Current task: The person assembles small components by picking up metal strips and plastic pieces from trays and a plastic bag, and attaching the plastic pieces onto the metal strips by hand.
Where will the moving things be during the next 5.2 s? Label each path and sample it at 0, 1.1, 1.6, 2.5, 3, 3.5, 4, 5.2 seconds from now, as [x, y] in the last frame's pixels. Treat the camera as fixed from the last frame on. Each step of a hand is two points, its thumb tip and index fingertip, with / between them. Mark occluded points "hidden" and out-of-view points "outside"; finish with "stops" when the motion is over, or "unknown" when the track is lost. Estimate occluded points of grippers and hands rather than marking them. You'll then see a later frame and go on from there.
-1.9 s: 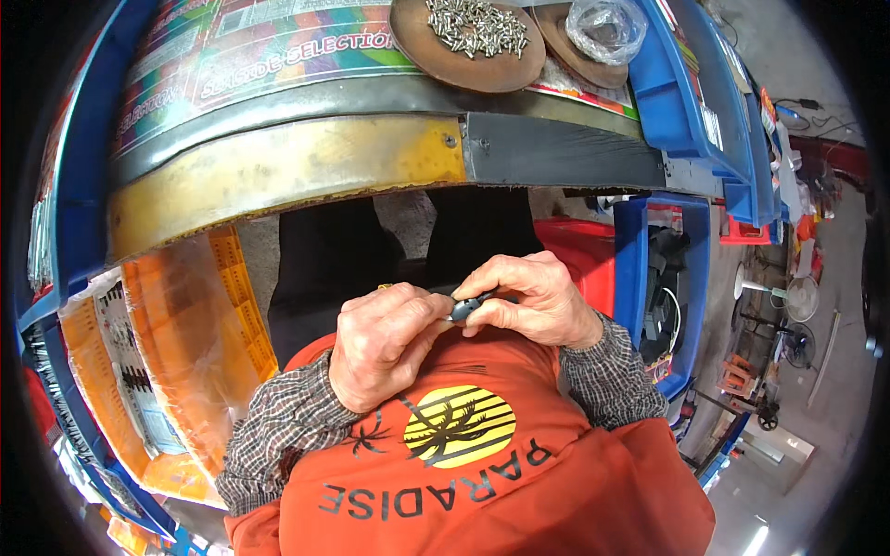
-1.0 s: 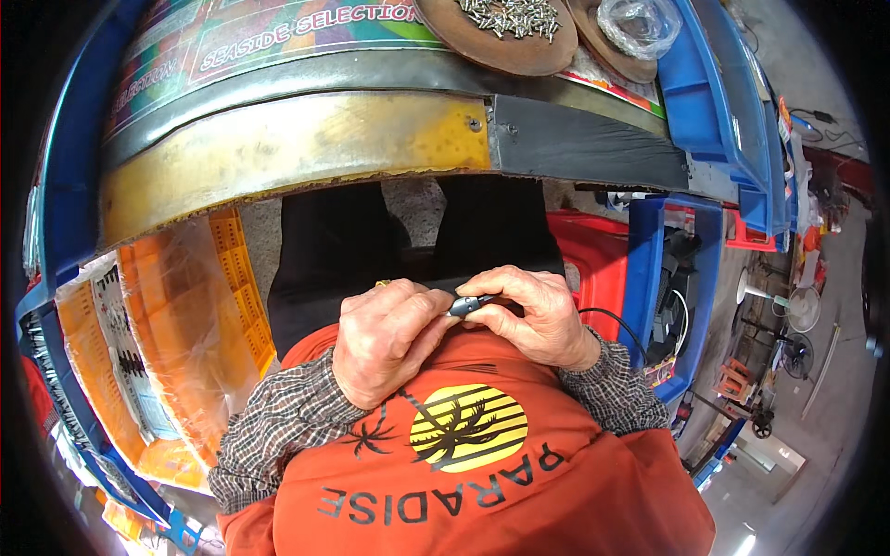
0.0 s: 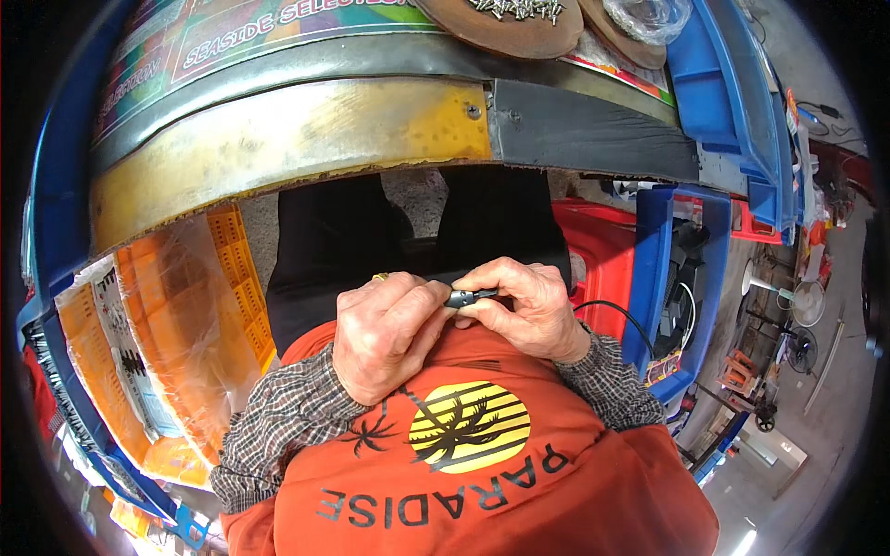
metal strip pair with black plastic head: [463, 297] [474, 267] [466, 213] [440, 209] [438, 210] [457, 234] [464, 236] [430, 198]
left hand: [441, 309]/[444, 296] [446, 283]/[455, 261] [431, 234]/[442, 205] [410, 225]/[414, 204] [408, 239]/[405, 212] [433, 258]/[434, 233] [428, 261]/[440, 235] [395, 227]/[400, 197]
right hand: [461, 304]/[460, 287] [477, 276]/[476, 248] [564, 98]/[576, 58] [509, 86]/[539, 50] [529, 77]/[534, 68] [480, 227]/[491, 210] [487, 229]/[489, 214] [513, 81]/[542, 24]

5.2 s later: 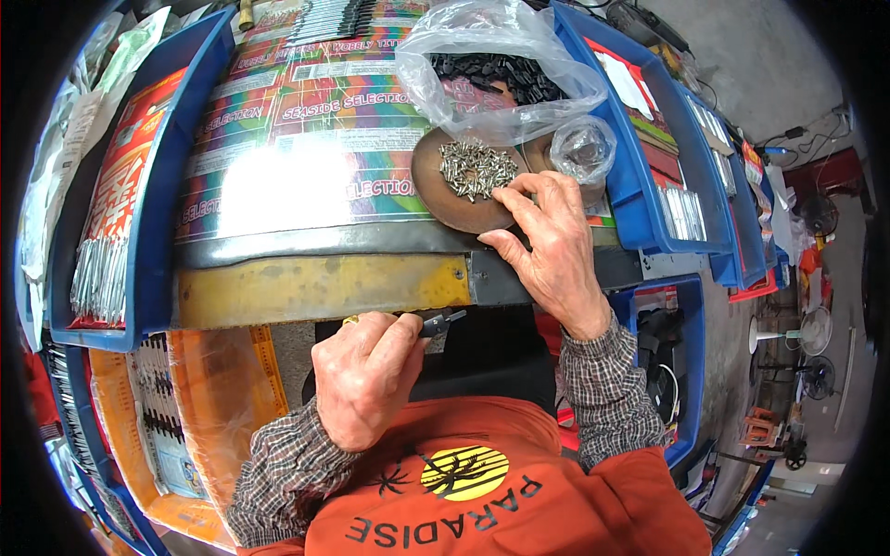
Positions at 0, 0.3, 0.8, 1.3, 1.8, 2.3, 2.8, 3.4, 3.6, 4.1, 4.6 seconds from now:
metal strip pair with black plastic head: [434, 325] [435, 325] [437, 333] [441, 350] [451, 361] [452, 355] [451, 356] [445, 350] [453, 348] [464, 343] [400, 242]
left hand: [411, 344]/[415, 325] [415, 345]/[418, 324] [416, 346]/[420, 332] [423, 362]/[423, 343] [437, 364]/[439, 347] [436, 360]/[440, 345] [435, 359]/[440, 342] [428, 352]/[433, 336] [435, 352]/[438, 338] [437, 350]/[446, 334] [382, 255]/[378, 240]
right hand: [487, 237]/[504, 191] [490, 237]/[504, 198] [511, 227]/[505, 216] [474, 326]/[479, 311] [462, 345]/[469, 336] [458, 348]/[464, 335] [458, 349]/[461, 335] [460, 354]/[455, 336] [466, 348]/[464, 324] [459, 333]/[454, 323] [497, 297]/[498, 269]

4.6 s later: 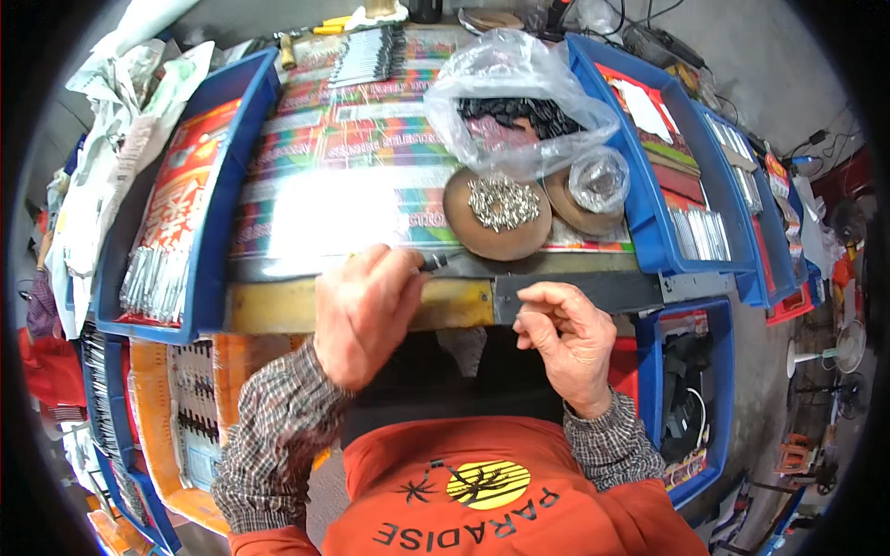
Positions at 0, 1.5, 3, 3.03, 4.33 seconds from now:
metal strip pair with black plastic head: [430, 263] [366, 85] stops
left hand: [418, 276]/[414, 262] [360, 89]/[368, 79] [192, 264]/[193, 247] [191, 265]/[189, 250] [146, 239]/[148, 235]
right hand: [520, 316]/[522, 291] [514, 323]/[521, 308] [543, 295]/[538, 287] [539, 296]/[534, 288] [648, 202]/[642, 181]

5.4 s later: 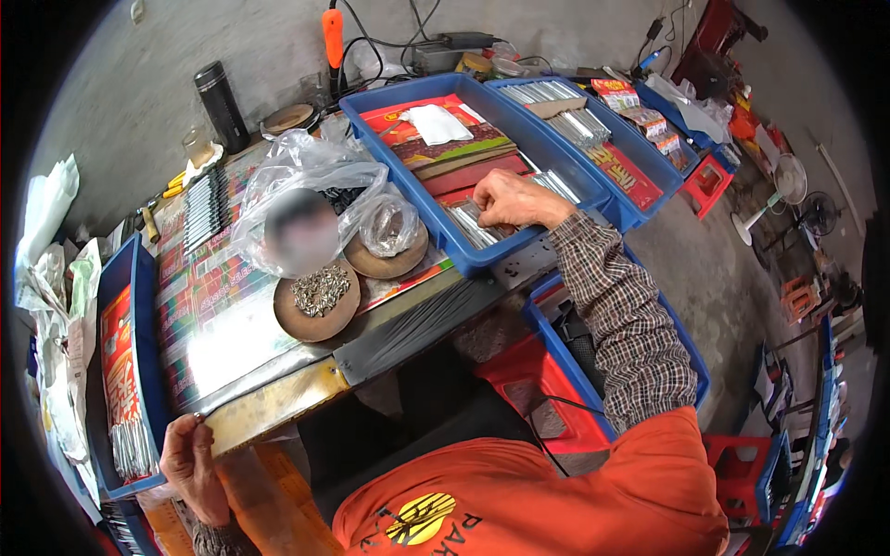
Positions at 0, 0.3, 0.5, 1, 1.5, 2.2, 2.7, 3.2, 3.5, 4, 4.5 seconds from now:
silver metal strip: hidden [242, 411] [277, 412] [353, 429] [358, 430] [363, 430] [365, 424] [373, 428] [359, 405] [341, 400] [319, 396]
silver metal strip: [483, 213] [487, 188] [474, 218] [386, 417] [371, 427] [374, 428] [370, 424] [377, 428] [364, 407] [345, 402] [323, 400]
left hand: [201, 427]/[198, 419] [245, 425]/[240, 412] [279, 419]/[278, 410] [352, 422]/[354, 416] [354, 425]/[356, 416] [358, 425]/[362, 416] [358, 418]/[361, 411] [377, 438]/[379, 429] [366, 418]/[351, 405] [340, 414]/[332, 404] [318, 412]/[308, 403]
right hand: [488, 222]/[492, 218] [484, 193]/[493, 198] [466, 229]/[471, 235] [385, 426]/[357, 407] [372, 435]/[339, 396] [376, 435]/[342, 396] [372, 431]/[339, 390] [374, 430]/[366, 422] [362, 407]/[356, 396] [327, 249]/[330, 240] [327, 213]/[326, 202]

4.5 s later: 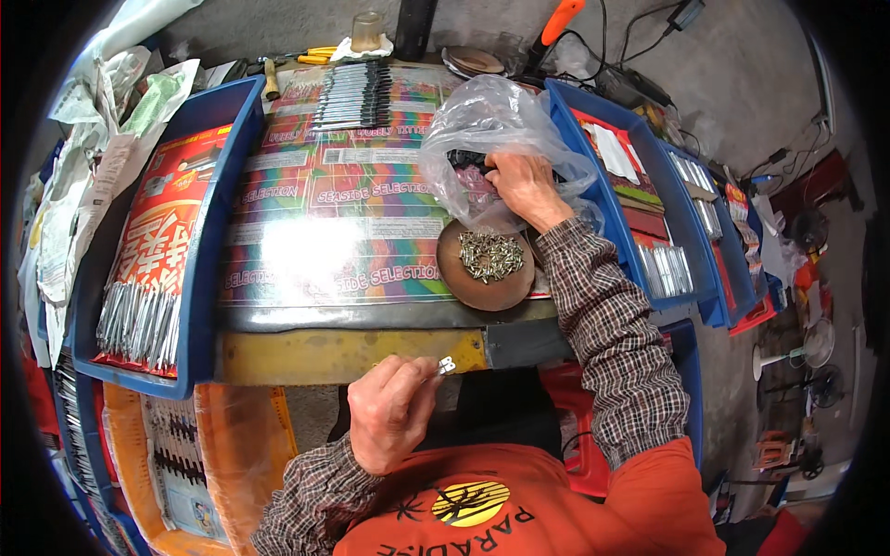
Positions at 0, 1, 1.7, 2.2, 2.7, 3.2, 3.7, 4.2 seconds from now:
silver metal strip: [444, 363] [475, 396] [482, 413] [474, 423] [472, 431] hidden hidden hidden
silver metal strip: [446, 368] [478, 402] [486, 415] [477, 424] [474, 433] hidden hidden hidden
black plastic head piece: hidden [511, 387] [493, 402] [482, 415] [484, 421] [487, 435] [487, 442] [488, 447]
left hand: [429, 378]/[431, 366] [456, 409]/[465, 396] [468, 420]/[476, 410] [465, 427]/[470, 418] [462, 435]/[469, 425] [466, 446]/[474, 436] [471, 453]/[473, 441] [471, 456]/[476, 444]
right hand: [490, 174]/[490, 163] [518, 390]/[507, 369] [504, 396]/[498, 387] [491, 410]/[483, 407] [486, 434]/[480, 411] [483, 443]/[483, 426] [486, 447]/[486, 433] [490, 452]/[487, 439]

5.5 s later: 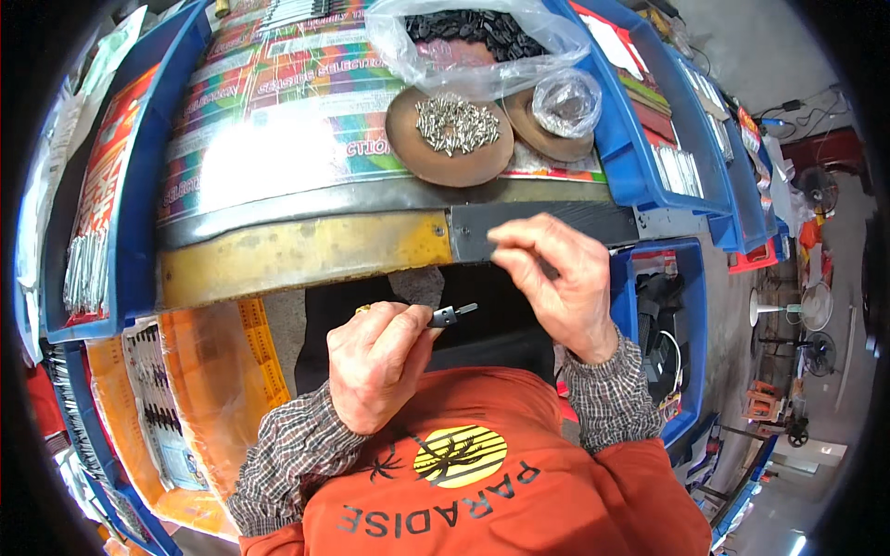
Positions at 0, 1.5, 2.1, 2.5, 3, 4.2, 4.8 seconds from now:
black plastic head piece: [446, 317] [422, 305] [433, 318] [432, 314] hidden [412, 287] [417, 291]
left hand: [425, 328]/[427, 316] [403, 322]/[399, 306] [419, 334]/[419, 318] [416, 333]/[418, 317] [413, 329]/[417, 310] [392, 308]/[389, 287] [398, 313]/[395, 293]
right hand: [501, 251]/[497, 235] [470, 246]/[473, 236] [450, 313]/[448, 301] [456, 330]/[445, 299] [456, 331]/[441, 301] [452, 190]/[464, 148] [461, 191]/[473, 167]

